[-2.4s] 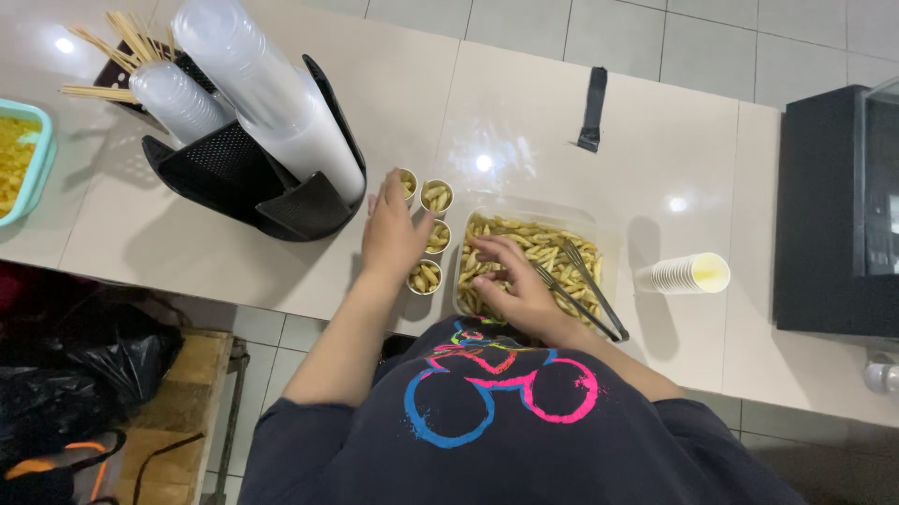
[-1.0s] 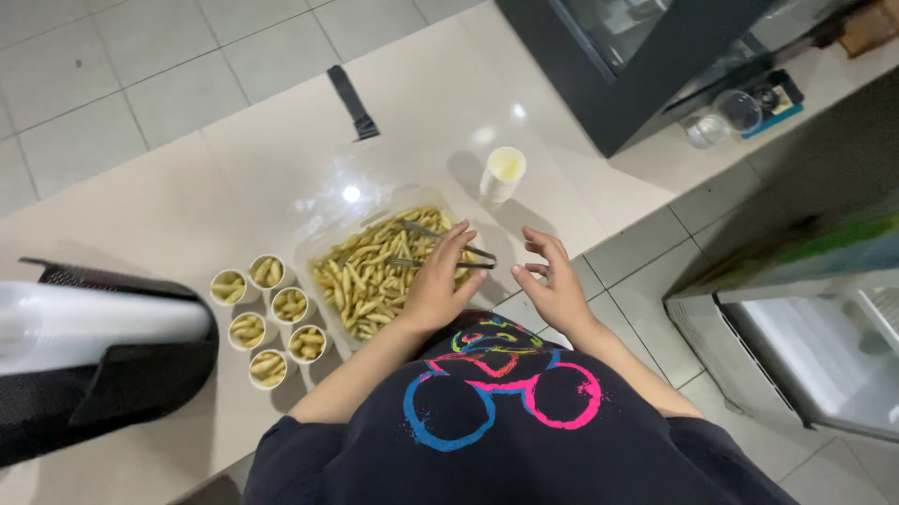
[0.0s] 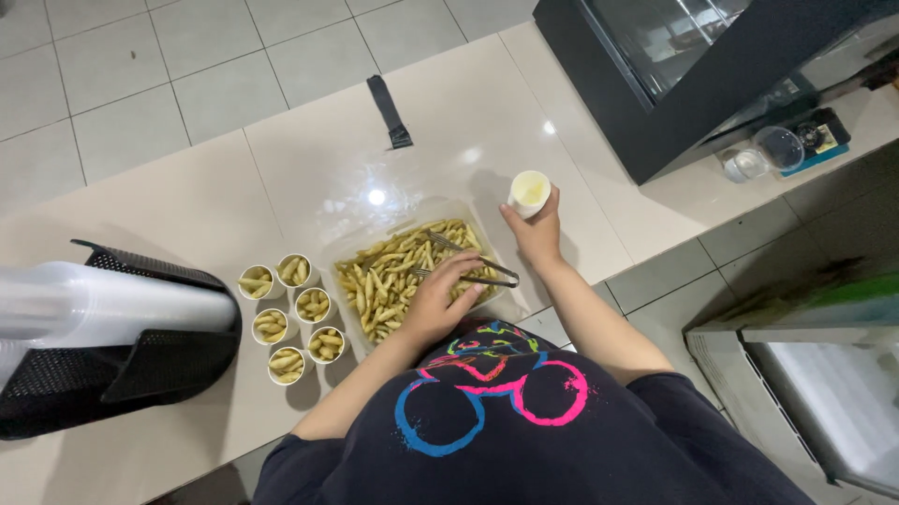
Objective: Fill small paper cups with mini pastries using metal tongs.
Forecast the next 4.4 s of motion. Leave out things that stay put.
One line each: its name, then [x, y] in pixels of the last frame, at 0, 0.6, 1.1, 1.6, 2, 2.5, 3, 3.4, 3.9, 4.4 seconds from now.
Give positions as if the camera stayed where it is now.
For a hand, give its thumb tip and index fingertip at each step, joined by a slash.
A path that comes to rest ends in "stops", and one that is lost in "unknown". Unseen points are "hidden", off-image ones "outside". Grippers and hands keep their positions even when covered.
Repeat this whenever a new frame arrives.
stack of white paper cups: [528, 195] [502, 269] [495, 276] [499, 278] [524, 226] [519, 205] stops
small white paper cup: hidden hidden [480, 267] [468, 275] [450, 268] [441, 263] [437, 259] [419, 260] [375, 296] [377, 296]
metal tongs: [473, 267] [473, 267] [473, 267] [473, 267] [473, 267] [473, 267] [473, 267] [473, 267] [441, 262] [432, 266]
left hand: [477, 289]/[478, 266] [484, 297]/[493, 282] [483, 295]/[472, 280] [486, 303]/[469, 253] [468, 291]/[449, 246] [459, 283]/[437, 245] [455, 279]/[432, 241] [440, 277]/[414, 242] [398, 305]/[362, 282] [400, 304]/[366, 277]
right hand: [503, 207]/[534, 182] [503, 295]/[503, 239] [491, 298]/[495, 245] [493, 296]/[498, 249] [503, 244]/[539, 200] [496, 222]/[536, 182] [515, 237]/[558, 200] [481, 293]/[485, 265] [469, 285]/[469, 252] [458, 288]/[456, 252]

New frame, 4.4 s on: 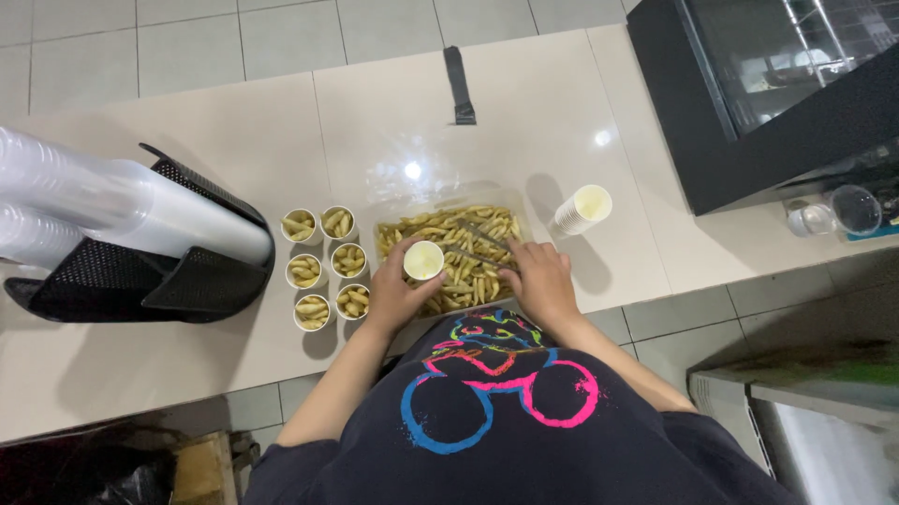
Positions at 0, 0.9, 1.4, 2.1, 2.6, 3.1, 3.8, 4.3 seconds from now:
metal tongs: [482, 247] [476, 292] [470, 301] [449, 308] [436, 303] [456, 275] [511, 226] [482, 292]
left hand: [443, 276]/[417, 240] [431, 263]/[401, 233] stops
right hand: [503, 275]/[510, 240] [518, 292]/[502, 281] [506, 294]/[494, 291] [477, 302]/[481, 290] [461, 301]/[468, 291] [483, 283]/[490, 277] [527, 245]/[536, 238] [508, 296]/[513, 290]

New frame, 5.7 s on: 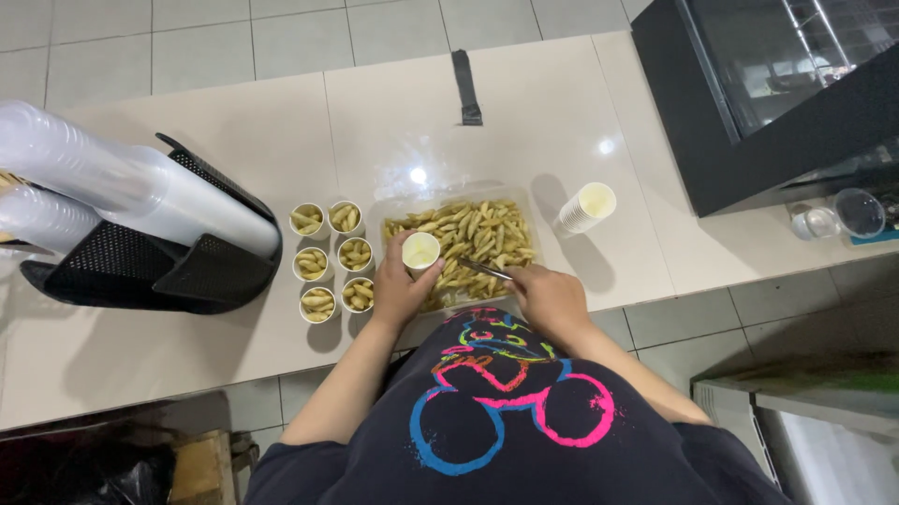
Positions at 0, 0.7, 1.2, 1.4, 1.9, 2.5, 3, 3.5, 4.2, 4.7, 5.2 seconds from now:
metal tongs: [486, 269] [509, 235] [499, 245] [498, 244] [498, 249] [471, 245] [522, 221] [472, 274] [521, 228] [507, 236] [463, 260]
right hand: [507, 285]/[507, 272] [526, 259]/[530, 243] [515, 269]/[514, 252] [516, 264]/[516, 249] [512, 266]/[516, 255] [497, 267]/[494, 249] [534, 244]/[539, 230] [489, 287]/[491, 279] [536, 250]/[536, 242] [518, 257]/[517, 246] [482, 280]/[475, 263]

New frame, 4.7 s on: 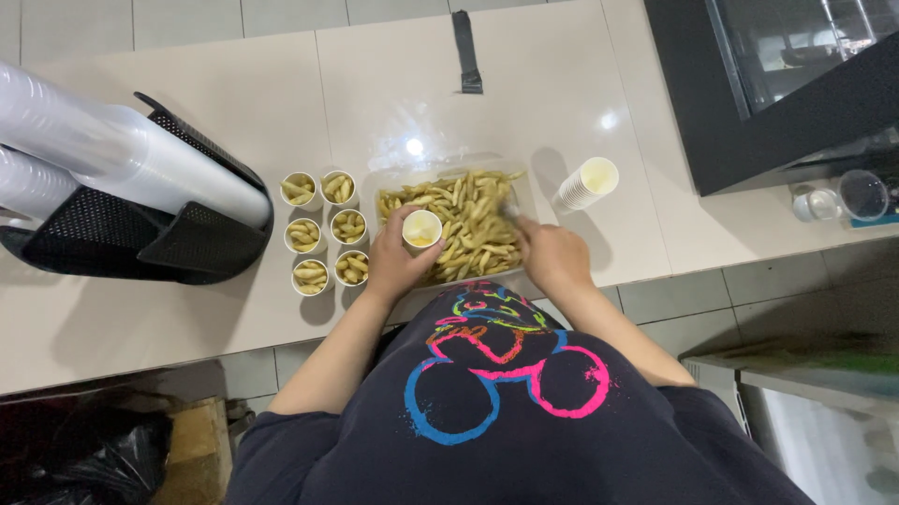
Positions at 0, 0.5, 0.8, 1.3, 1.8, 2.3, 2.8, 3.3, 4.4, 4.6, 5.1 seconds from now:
metal tongs: [508, 213] [462, 237] [466, 239] [468, 238] [466, 237] [463, 234] [476, 239] [506, 224] [501, 224] [485, 241] [502, 207]
right hand: [519, 235]/[519, 224] [481, 258]/[474, 240] [481, 258]/[477, 242] [479, 255]/[476, 237] [477, 253]/[475, 237] [480, 254]/[477, 237] [482, 254]/[480, 234] [524, 243]/[519, 222] [513, 238]/[514, 227] [488, 250]/[487, 239] [517, 229]/[520, 215]

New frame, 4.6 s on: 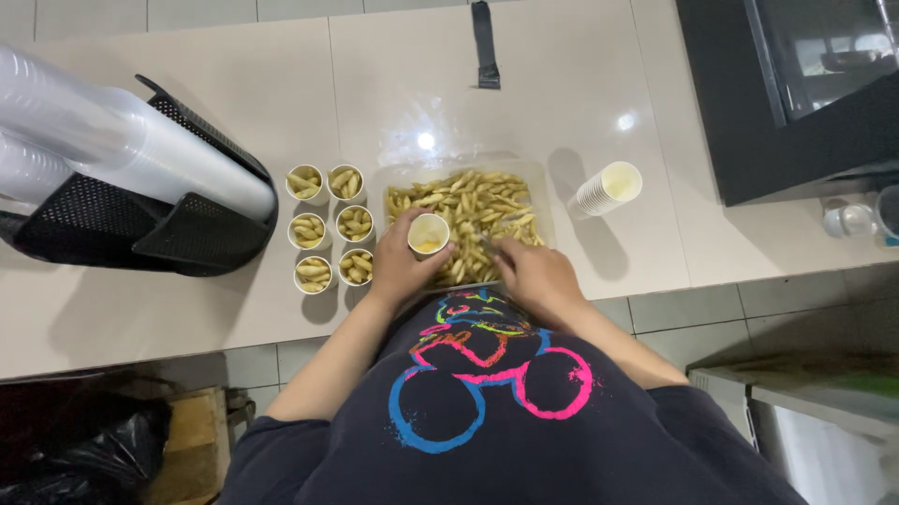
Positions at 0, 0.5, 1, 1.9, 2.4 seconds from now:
metal tongs: [493, 248] [513, 213] [498, 208] [485, 261] [485, 225]
right hand: [496, 258]/[495, 246] [527, 237]/[531, 221] [518, 231]/[517, 217] [507, 273]/[501, 256] [508, 250]/[503, 232]

